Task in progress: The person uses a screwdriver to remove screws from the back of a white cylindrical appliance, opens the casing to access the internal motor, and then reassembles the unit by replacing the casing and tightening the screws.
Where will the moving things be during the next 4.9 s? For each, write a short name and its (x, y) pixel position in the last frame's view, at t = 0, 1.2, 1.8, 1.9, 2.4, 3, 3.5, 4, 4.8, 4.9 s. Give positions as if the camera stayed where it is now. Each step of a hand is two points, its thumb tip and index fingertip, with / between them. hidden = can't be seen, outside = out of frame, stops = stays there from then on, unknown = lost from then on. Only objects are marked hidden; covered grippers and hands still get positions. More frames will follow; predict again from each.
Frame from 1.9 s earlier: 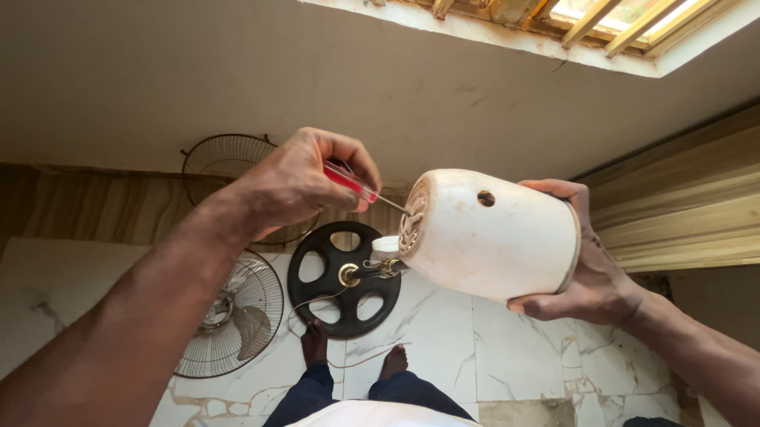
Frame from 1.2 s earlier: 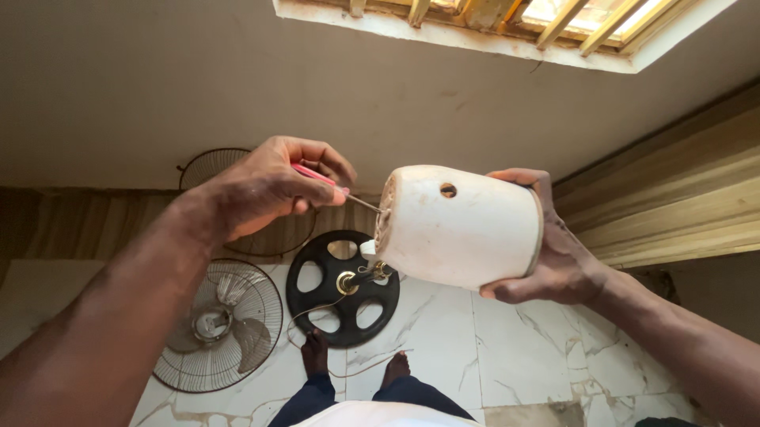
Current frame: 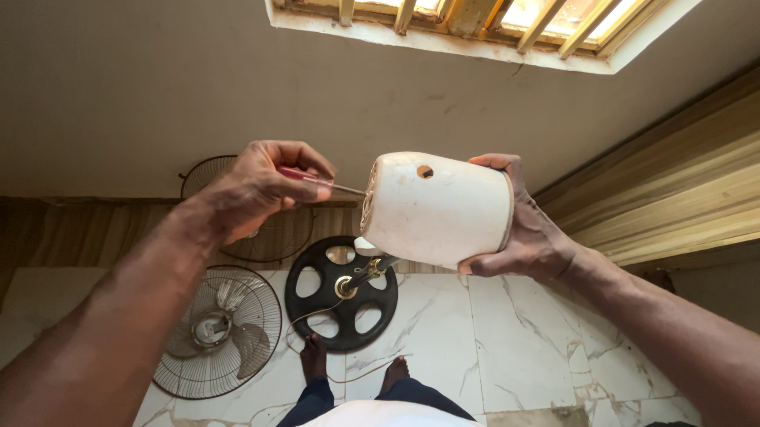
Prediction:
red-handled screwdriver: (318, 181) (322, 191) (340, 187) (337, 193) (323, 220) hidden hidden (371, 247) (366, 252) (364, 250)
white cylindrical motor casing: (437, 210) (436, 209) (437, 212) (438, 213) (435, 216) (440, 216) (439, 221) (420, 210) stops
left hand: (329, 186)/(327, 179) (329, 201)/(343, 193) (365, 201)/(357, 206) (370, 199)/(369, 201) (364, 204)/(360, 208) (363, 204)/(367, 204) (364, 205)/(368, 223) (349, 185)/(362, 197) (352, 192)/(356, 205) (355, 194)/(358, 205)
right hand: (467, 266)/(476, 163) (467, 266)/(476, 164) (466, 270)/(474, 168) (466, 270)/(475, 168) (464, 273)/(472, 170) (468, 277)/(476, 168) (465, 266)/(451, 165) (416, 268)/(404, 143) (418, 269)/(415, 150) (417, 266)/(412, 153)

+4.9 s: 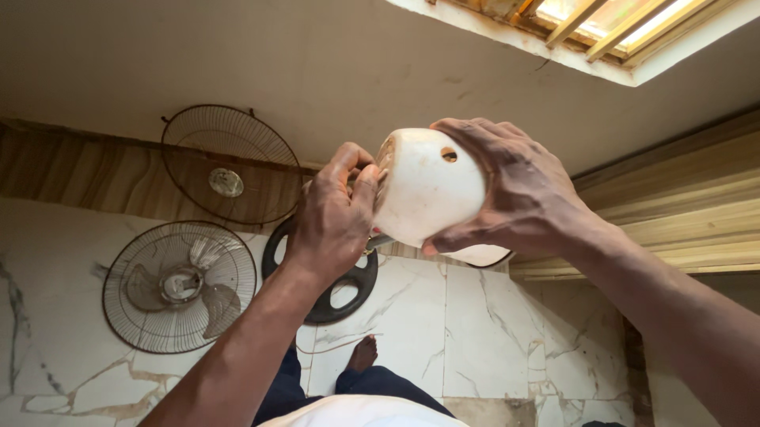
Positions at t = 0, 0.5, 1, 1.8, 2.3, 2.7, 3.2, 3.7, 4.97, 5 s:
red-handled screwdriver: (374, 229) (366, 216) (343, 230) hidden hidden hidden hidden hidden hidden hidden
left hand: (375, 168)/(374, 180) (383, 180)/(383, 186) (384, 176)/(382, 176) (444, 189)/(377, 172) (440, 185)/(386, 131) (426, 173)/(375, 122) (440, 174)/(385, 120) (439, 171)/(391, 122) (448, 234)/(401, 121) (447, 234)/(401, 122)
right hand: (431, 253)/(441, 132) (443, 248)/(444, 137) (435, 251)/(434, 137) (519, 101)/(536, 89) (518, 155)/(480, 158) (521, 160)/(492, 158) (525, 156)/(482, 160) (536, 146)/(472, 152) (443, 194)/(456, 138) (433, 209)/(448, 142)

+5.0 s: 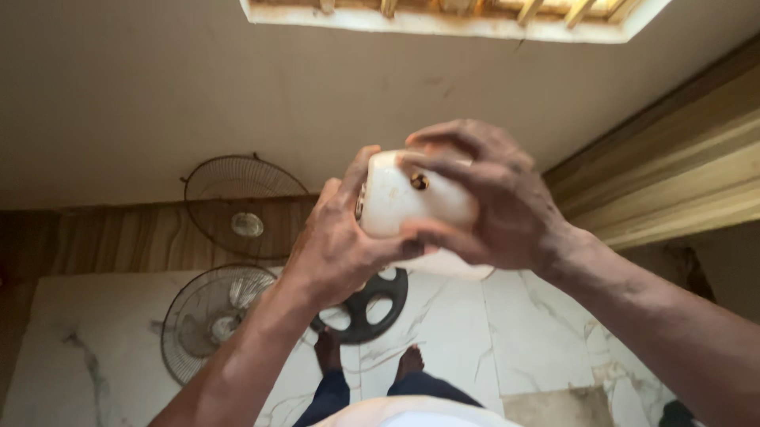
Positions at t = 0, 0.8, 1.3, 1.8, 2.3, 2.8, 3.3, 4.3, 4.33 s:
red-handled screwdriver: hidden hidden (325, 273) (327, 278) (325, 272) (322, 254) (310, 224) (320, 209) (319, 210)
small metal screw: hidden (338, 202) (362, 208) hidden hidden hidden hidden hidden hidden
left hand: (432, 254)/(373, 149) (330, 202)/(340, 194) (358, 201)/(354, 205) (351, 218)/(354, 198) (354, 198)/(354, 201) (334, 200)/(336, 200) (331, 206)/(337, 202) (342, 211)/(335, 192) (341, 210)/(334, 192)
right hand: (412, 234)/(411, 165) (410, 235)/(422, 186) (411, 235)/(423, 186) stops

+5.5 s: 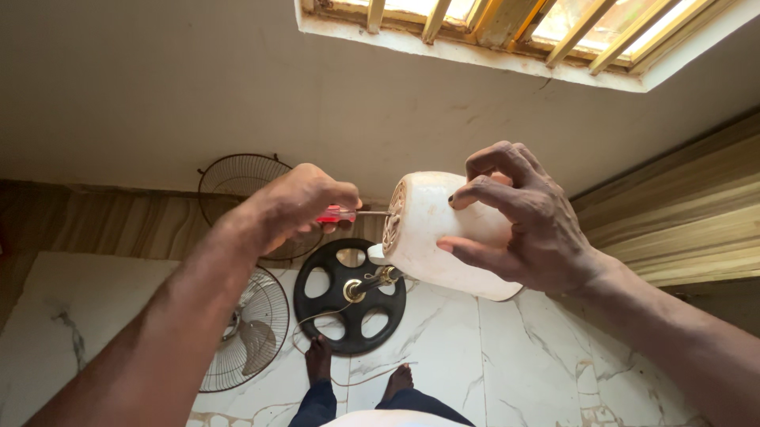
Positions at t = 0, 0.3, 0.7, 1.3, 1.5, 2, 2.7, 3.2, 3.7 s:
red-handled screwdriver: (348, 213) (356, 210) (349, 202) (352, 210) (348, 205) (347, 208) (361, 218) (367, 217) (366, 213)
left hand: (352, 206)/(348, 217) (369, 216)/(361, 209) (362, 212)/(366, 197) (362, 200)/(348, 214) (365, 213)/(359, 210) (369, 214)/(367, 205) (372, 219)/(361, 197) (370, 219)/(345, 242) (364, 212)/(354, 222)

